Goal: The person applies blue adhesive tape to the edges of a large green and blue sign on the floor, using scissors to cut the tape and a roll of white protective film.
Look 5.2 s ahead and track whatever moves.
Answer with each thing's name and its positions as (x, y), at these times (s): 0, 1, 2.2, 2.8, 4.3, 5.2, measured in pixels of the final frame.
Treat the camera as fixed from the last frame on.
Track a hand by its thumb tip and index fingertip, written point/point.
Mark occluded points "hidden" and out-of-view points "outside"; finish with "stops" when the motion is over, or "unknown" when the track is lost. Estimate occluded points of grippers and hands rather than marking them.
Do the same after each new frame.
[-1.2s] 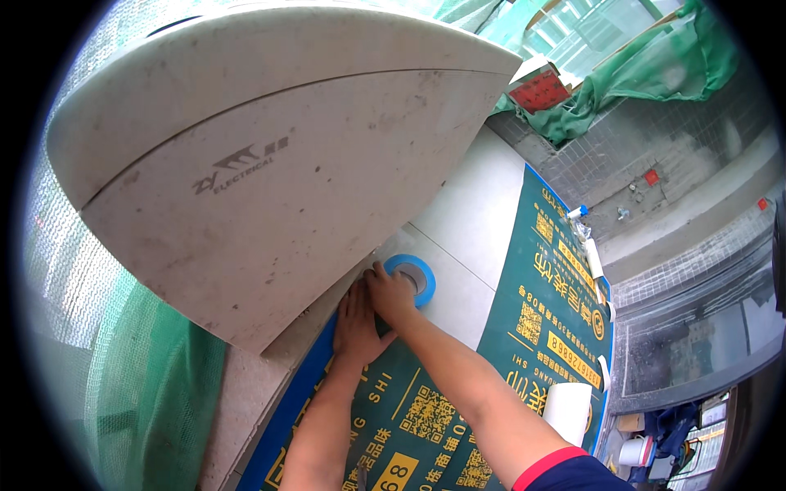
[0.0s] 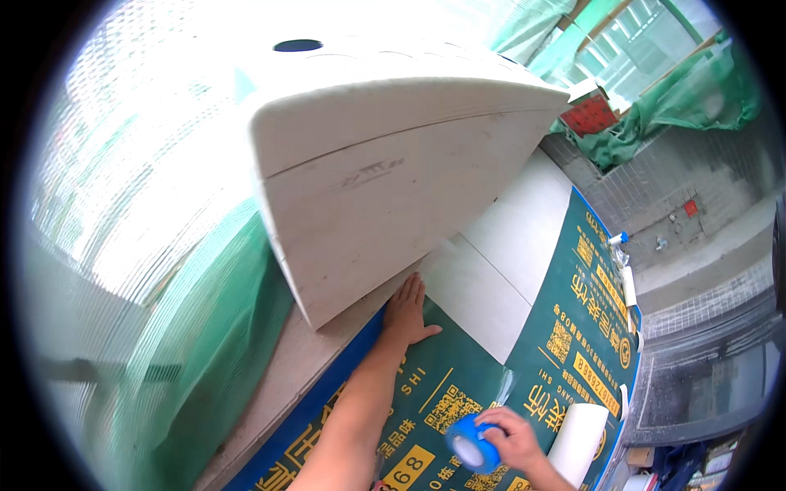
blue tape roll: (473, 444) outside outside outside outside outside
left hand: (438, 324)/(420, 281) outside outside outside outside outside
right hand: (481, 434)/(480, 423) outside unknown

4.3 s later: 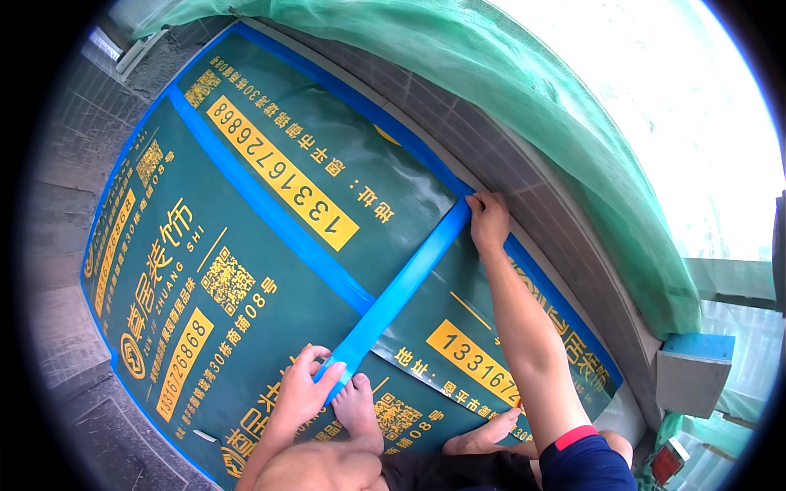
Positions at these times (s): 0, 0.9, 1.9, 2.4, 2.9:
blue tape roll: (329, 379) (344, 365) (344, 361) (349, 361) (349, 355)
left hand: (340, 367)/(327, 356) (348, 359)/(333, 345) (345, 357)/(332, 339) (353, 350)/(339, 335) (350, 353)/(340, 339)
right hand: (471, 197)/(475, 197) (475, 195)/(480, 195) (452, 220)/(470, 192) (414, 297)/(425, 243) (372, 364)/(371, 304)

